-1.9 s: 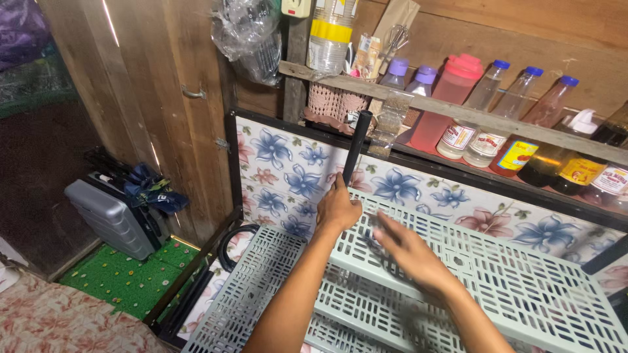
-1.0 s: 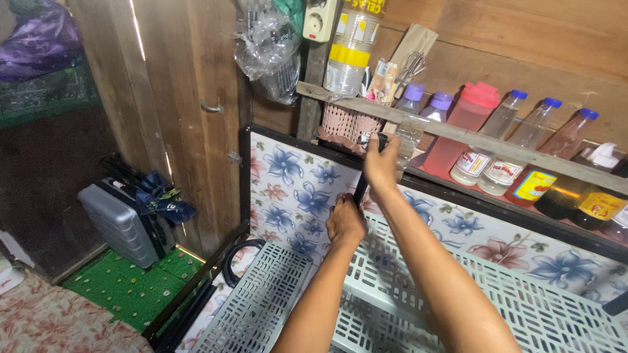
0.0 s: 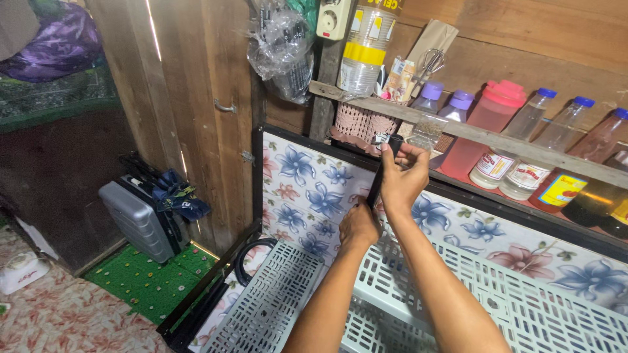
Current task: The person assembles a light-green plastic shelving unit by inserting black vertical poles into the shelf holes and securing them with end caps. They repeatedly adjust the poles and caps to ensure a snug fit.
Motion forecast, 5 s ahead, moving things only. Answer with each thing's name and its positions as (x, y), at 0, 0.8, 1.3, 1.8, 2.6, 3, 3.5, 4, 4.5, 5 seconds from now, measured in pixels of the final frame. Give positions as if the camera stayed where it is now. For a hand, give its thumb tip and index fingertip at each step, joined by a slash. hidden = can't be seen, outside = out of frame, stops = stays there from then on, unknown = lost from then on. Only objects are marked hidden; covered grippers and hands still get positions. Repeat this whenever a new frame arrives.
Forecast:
right hand: (385, 146)/(402, 148) (375, 171)/(387, 164) (376, 175)/(384, 166) (374, 178)/(383, 166) (369, 180)/(384, 167) stops

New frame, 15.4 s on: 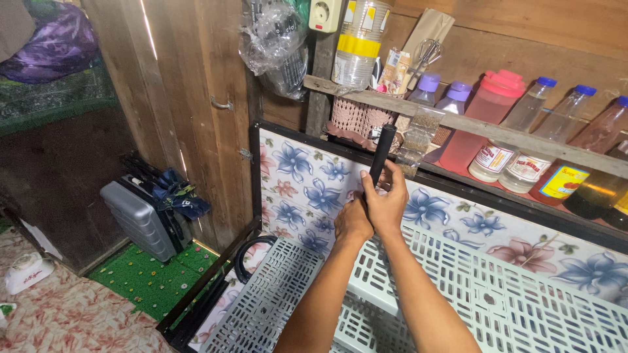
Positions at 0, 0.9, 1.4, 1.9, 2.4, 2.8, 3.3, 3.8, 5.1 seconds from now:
black plastic pole: (377, 166) (384, 165) (390, 167) (382, 174) (282, 193) (228, 282) (233, 325) (230, 315) (225, 317)
left hand: (371, 214)/(361, 201) (367, 220)/(359, 199) (367, 218)/(362, 202) (354, 206)/(355, 193) (255, 235)/(254, 222) (223, 321)/(215, 311) outside/(198, 343) (229, 351)/(206, 342) (300, 289)/(304, 263)
right hand: (365, 175)/(382, 162) (378, 172)/(394, 155) (382, 176)/(414, 153) (375, 179)/(426, 155) (290, 199)/(300, 156) (240, 266)/(242, 237) (259, 314)/(256, 295) (250, 315)/(240, 294) (324, 316)/(320, 287)

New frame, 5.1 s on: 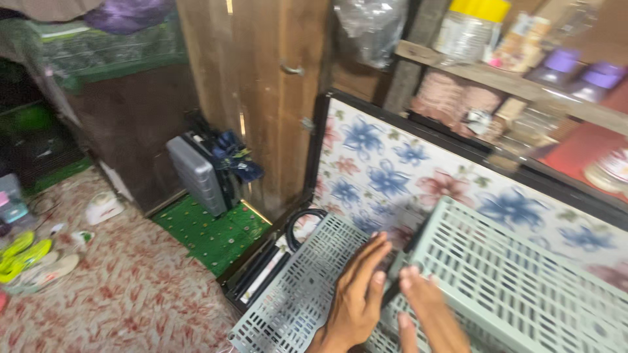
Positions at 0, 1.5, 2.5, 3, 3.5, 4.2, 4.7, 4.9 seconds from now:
left hand: (378, 273)/(383, 246) (456, 295)/(459, 275) (557, 283)/(518, 234) outside outside outside outside outside
right hand: (398, 305)/(399, 275) outside outside outside outside outside outside outside

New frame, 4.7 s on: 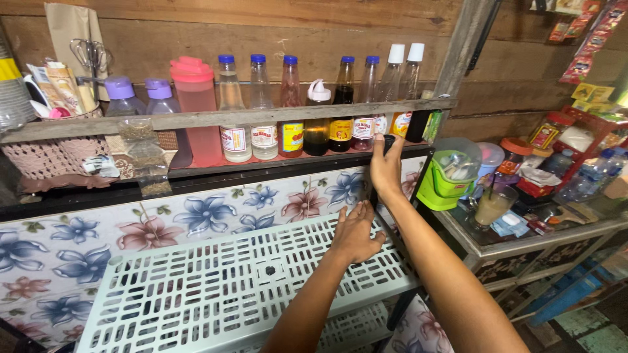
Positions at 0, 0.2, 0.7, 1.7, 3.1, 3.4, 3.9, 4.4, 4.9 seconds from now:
left hand: (381, 236)/(364, 202) (382, 235)/(365, 203) (382, 232)/(372, 205) (381, 233)/(375, 207) (385, 220)/(378, 199) (388, 220)/(378, 197) stops
right hand: (379, 133)/(389, 129) (375, 129)/(378, 145) (370, 140)/(392, 139) (380, 146)/(383, 143) (369, 143)/(383, 134) (375, 143)/(384, 128) (375, 143)/(392, 121) (373, 143)/(382, 127) (377, 142)/(390, 130)

